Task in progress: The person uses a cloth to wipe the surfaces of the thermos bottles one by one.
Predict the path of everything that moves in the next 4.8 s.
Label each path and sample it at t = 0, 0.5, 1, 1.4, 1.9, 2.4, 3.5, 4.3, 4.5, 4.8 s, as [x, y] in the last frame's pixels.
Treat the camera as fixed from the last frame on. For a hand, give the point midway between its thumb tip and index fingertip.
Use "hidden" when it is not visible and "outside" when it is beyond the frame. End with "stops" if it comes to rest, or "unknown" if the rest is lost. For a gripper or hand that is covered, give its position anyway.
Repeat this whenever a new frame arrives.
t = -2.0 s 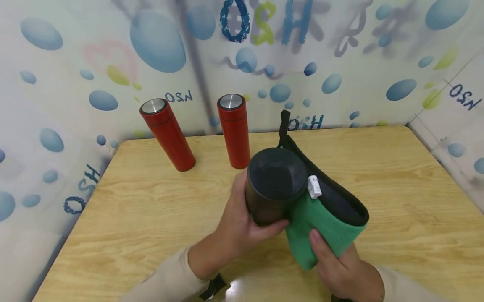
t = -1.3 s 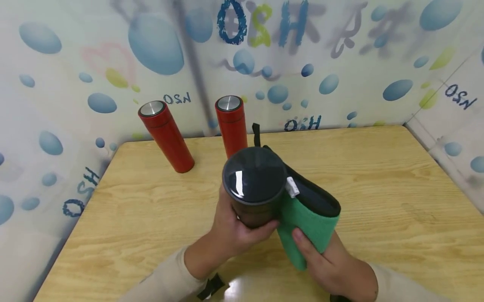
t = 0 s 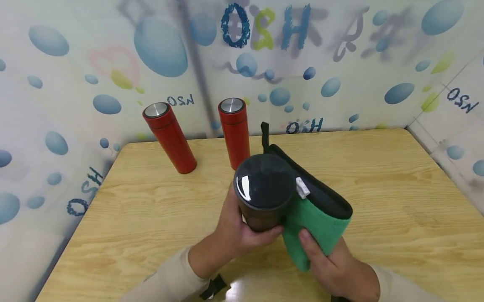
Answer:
black thermos bottle: [264, 199] [278, 203] [275, 202] [277, 201] [281, 197] [274, 198] [271, 196] [270, 198] [273, 203] [266, 200]
green cloth with black trim: [314, 213] [326, 212] [321, 213] [326, 212] [330, 209] [322, 213] [322, 212] [320, 213] [325, 213] [313, 215]
left hand: [265, 197] [270, 207] [270, 207] [267, 207] [270, 202] [260, 203] [268, 192] [267, 203] [270, 205] [259, 206]
right hand: [291, 223] [303, 221] [296, 220] [304, 220] [307, 218] [298, 225] [299, 219] [296, 223] [300, 222] [290, 221]

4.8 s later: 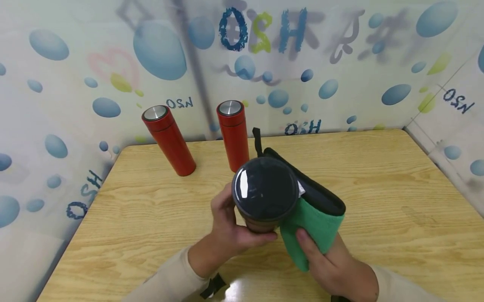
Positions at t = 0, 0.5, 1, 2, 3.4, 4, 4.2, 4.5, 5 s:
black thermos bottle: [264, 200] [282, 200] [272, 204] [254, 187] [258, 196] [256, 195] [258, 197] [265, 200] [214, 184]
green cloth with black trim: [311, 215] [326, 211] [315, 212] [318, 183] [317, 184] [317, 186] [318, 185] [327, 181] [295, 199]
left hand: [257, 206] [264, 202] [270, 203] [259, 183] [265, 194] [264, 191] [266, 194] [270, 194] [233, 189]
right hand: [288, 221] [303, 217] [291, 221] [305, 198] [303, 192] [304, 195] [304, 192] [321, 181] [300, 178]

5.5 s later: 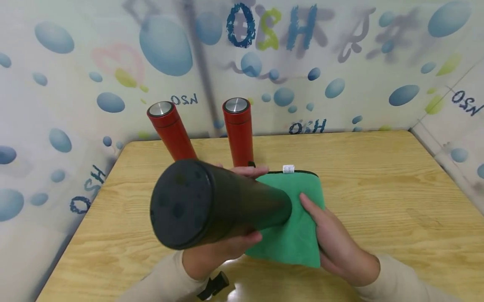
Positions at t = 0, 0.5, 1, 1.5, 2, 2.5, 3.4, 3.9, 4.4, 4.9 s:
black thermos bottle: [231, 205] [221, 184] [219, 189] [175, 168] [167, 165] stops
green cloth with black trim: [288, 218] [290, 213] [288, 218] [292, 210] [296, 208] [299, 206] [310, 196] [313, 195] [320, 188] [320, 188]
red thermos with handle and silver lid: [239, 135] [239, 135] [239, 135] [239, 135] [239, 135] [239, 135] [239, 135] [240, 138] [244, 153] [268, 192]
left hand: [243, 195] [239, 187] [235, 184] [178, 164] [167, 158] [165, 158] [226, 125] [230, 115] [239, 133] [265, 171]
right hand: [290, 194] [294, 191] [289, 194] [298, 188] [302, 184] [306, 183] [317, 173] [320, 172] [323, 169] [316, 185]

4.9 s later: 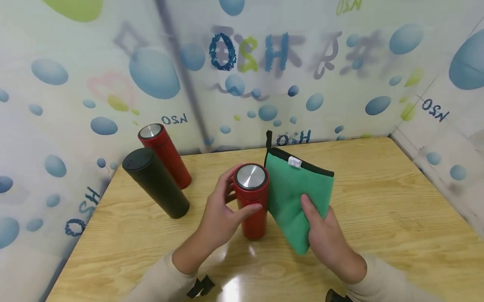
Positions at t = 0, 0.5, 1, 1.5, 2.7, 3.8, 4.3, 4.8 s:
green cloth with black trim: [297, 196] [295, 199] [292, 200] [294, 202] [293, 202] [293, 204] [294, 203] [288, 206]
left hand: [247, 183] [256, 190] stops
right hand: [294, 194] [277, 209] [266, 213] [274, 206] [273, 205] [275, 207] [275, 209] [267, 211]

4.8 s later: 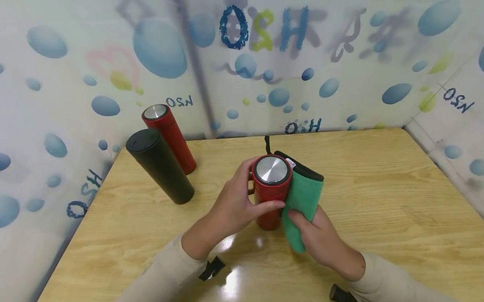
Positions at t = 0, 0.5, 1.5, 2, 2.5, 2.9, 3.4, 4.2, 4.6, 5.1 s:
green cloth with black trim: [302, 197] [304, 193] [298, 198] [301, 196] [306, 192] [303, 195] [309, 192] [310, 192] [306, 196] [311, 193]

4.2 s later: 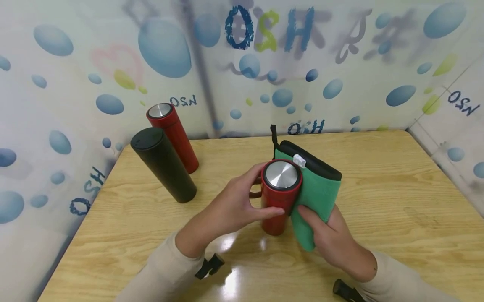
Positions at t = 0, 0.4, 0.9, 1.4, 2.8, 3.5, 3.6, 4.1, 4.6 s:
green cloth with black trim: [315, 192] [310, 196] [315, 193] [317, 192] [310, 200] [303, 206] [306, 203] [305, 204] [306, 199]
left hand: [278, 186] [278, 186] [278, 185] [279, 188] [278, 199] [278, 195] stops
right hand: [290, 197] [287, 201] [292, 200] [293, 205] [286, 214] [281, 216] [283, 215] [280, 214] [285, 202]

